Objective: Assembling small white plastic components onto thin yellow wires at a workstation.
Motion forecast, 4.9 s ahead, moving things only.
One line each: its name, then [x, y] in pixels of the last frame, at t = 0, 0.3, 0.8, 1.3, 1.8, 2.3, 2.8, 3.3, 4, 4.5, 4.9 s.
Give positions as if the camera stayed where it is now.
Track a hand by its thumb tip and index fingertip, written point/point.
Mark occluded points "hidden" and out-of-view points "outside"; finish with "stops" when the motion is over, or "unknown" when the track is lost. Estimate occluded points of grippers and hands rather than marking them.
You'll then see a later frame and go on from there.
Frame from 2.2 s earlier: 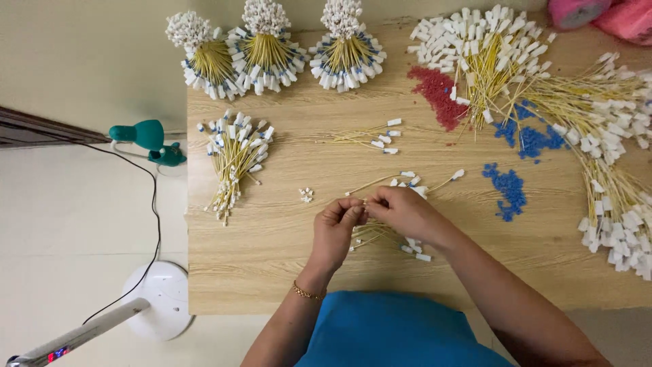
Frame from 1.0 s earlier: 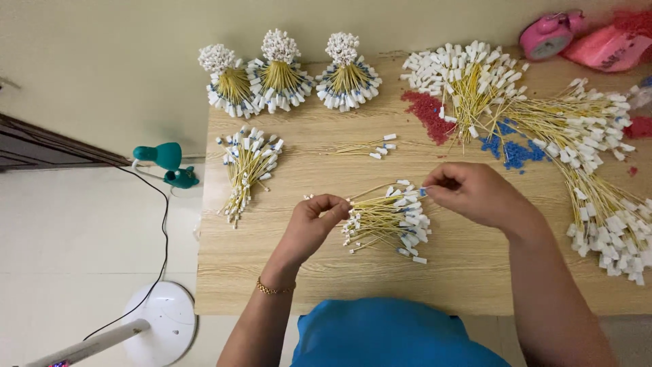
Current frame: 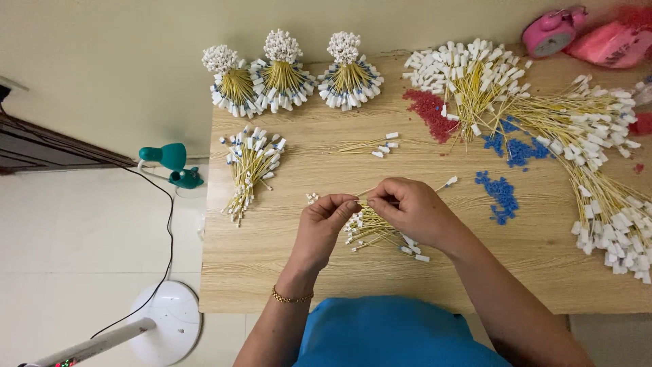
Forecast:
yellow wire with white connector: [369, 200] [368, 199] [369, 208] [367, 216] [366, 213] [370, 212] [376, 215] [376, 216] [374, 217] [365, 209] hidden
small white plastic cap: hidden hidden hidden hidden hidden [354, 210] [362, 214] [364, 215] [367, 220] [359, 211] hidden
left hand: [353, 205]/[356, 202] [352, 203]/[356, 204] [357, 214]/[360, 216] [315, 211]/[311, 208] [317, 210]/[313, 210] [347, 211]/[352, 206] [356, 215]/[360, 209] [358, 218]/[363, 212] [363, 223]/[367, 220] [355, 213]/[358, 209] [356, 217]/[358, 218]
right hand: [370, 205]/[376, 204] [370, 204]/[374, 205] [369, 212]/[373, 211] [369, 224]/[372, 225] [367, 221]/[370, 223] [373, 212]/[375, 215] [377, 216]/[380, 216] [376, 217]/[381, 219] [370, 219]/[373, 224] [363, 210]/[365, 215] [371, 189]/[380, 196]

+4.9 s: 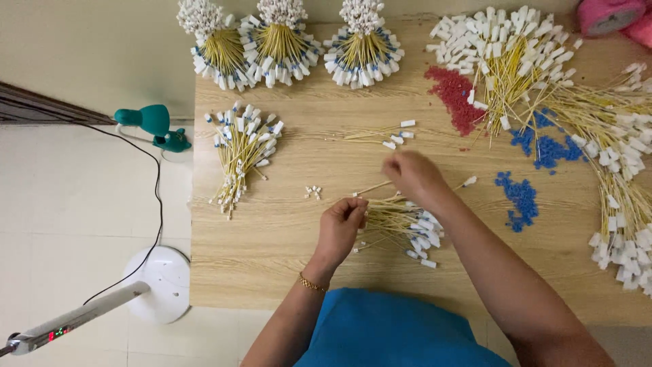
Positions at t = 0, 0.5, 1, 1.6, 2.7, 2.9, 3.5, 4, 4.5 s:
yellow wire with white connector: [363, 141] [363, 150] [402, 212] [384, 217] [385, 219] [380, 217] [374, 210] [384, 224] [390, 227]
left hand: [364, 207]/[366, 208] [356, 195]/[352, 179] [362, 216]/[364, 217] [356, 208]/[366, 209] [354, 217]/[356, 215] [312, 196]/[308, 192] [325, 197]/[324, 196] [355, 217]/[362, 210] [362, 220]/[369, 212]
right hand: [383, 176]/[393, 183] [388, 164]/[394, 157] [439, 216]/[447, 207] [386, 224]/[389, 217] [386, 221]/[388, 220] [380, 219]/[381, 220] [373, 213]/[373, 211] [386, 225]/[385, 223] [390, 229]/[392, 225]

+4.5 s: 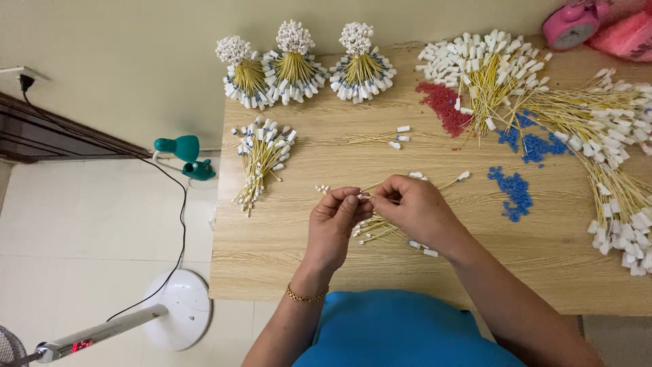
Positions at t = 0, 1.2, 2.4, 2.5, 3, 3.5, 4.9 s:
yellow wire with white connector: [370, 141] [369, 154] [378, 188] [372, 190] stops
left hand: [352, 198]/[358, 193] [350, 217]/[349, 212] [363, 195]/[363, 197] [361, 195]/[363, 196] [351, 192]/[356, 188] [349, 189]/[354, 186] [345, 192]/[356, 192]
right hand: [374, 200]/[376, 200] [388, 160]/[394, 155] [377, 196]/[379, 180] [371, 196]/[374, 188] [373, 194]/[374, 196] stops

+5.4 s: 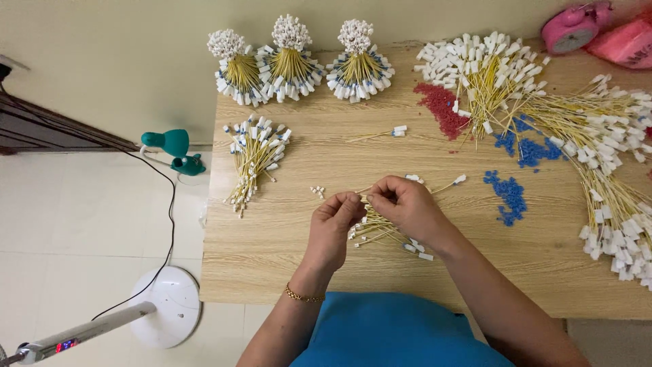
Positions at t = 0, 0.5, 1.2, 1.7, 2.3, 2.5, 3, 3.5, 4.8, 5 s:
yellow wire with white connector: [373, 136] [373, 136] [373, 136] [373, 136] [373, 136] [373, 136] [373, 136] [373, 136] [378, 187] [389, 186]
left hand: [352, 198]/[359, 201] [347, 196]/[358, 197] [322, 203]/[315, 202] [330, 198]/[329, 202] [347, 202]/[353, 196] [350, 202]/[356, 196] [352, 204]/[356, 198] [355, 204]/[359, 200] [376, 189]/[378, 192] [347, 197]/[351, 201]
right hand: [371, 199]/[371, 199] [369, 198]/[371, 200] [375, 208]/[378, 211] [370, 205]/[372, 207] [375, 210]/[378, 209] [375, 208]/[379, 208] [375, 207]/[380, 208] [368, 204]/[373, 206] [393, 189]/[395, 179] [420, 188]/[422, 180]

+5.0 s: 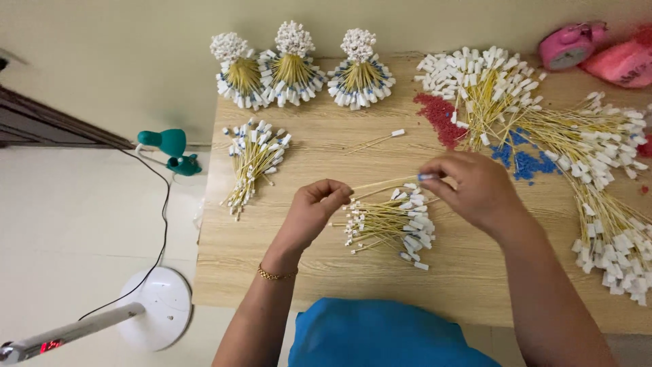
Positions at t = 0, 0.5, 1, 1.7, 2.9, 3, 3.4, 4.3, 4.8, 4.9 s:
yellow wire with white connector: [389, 182] [368, 194] [369, 193] [375, 218] [372, 204] [373, 203] [375, 206] [385, 207] stops
left hand: [347, 192]/[351, 196] [360, 200]/[364, 199] [356, 198]/[358, 192] [354, 221]/[357, 221] [352, 206]/[355, 198] stops
right hand: [420, 184]/[423, 177] [372, 197]/[373, 191] [373, 196]/[374, 196] [376, 221]/[377, 222] [376, 207]/[378, 210] stops

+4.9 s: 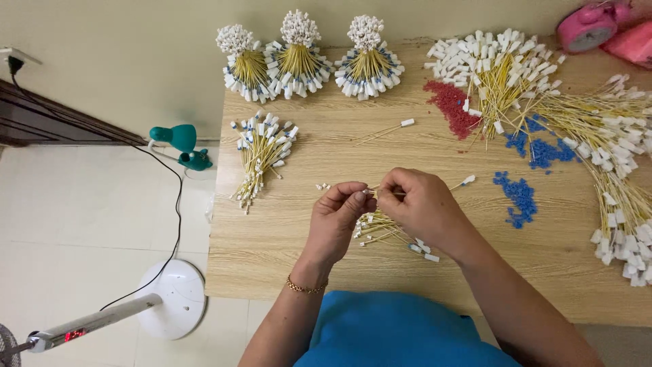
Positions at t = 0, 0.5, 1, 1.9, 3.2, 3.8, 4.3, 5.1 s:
yellow wire with white connector: [385, 131] [385, 131] [385, 131] [384, 173] [377, 190] [377, 191] [379, 197] [371, 186]
left hand: [359, 195]/[362, 188] [363, 196]/[366, 190] [367, 200]/[370, 200] [379, 176]/[378, 171] [360, 194]/[366, 192] [361, 194]/[363, 193] [344, 192]/[345, 191] [335, 187]/[333, 185]
right hand: [380, 195]/[385, 194] [378, 194]/[381, 194] [388, 182]/[391, 182] [398, 177]/[396, 168] [380, 193]/[381, 196] [378, 194]/[379, 196] [381, 198]/[383, 198] [371, 188]/[371, 191]

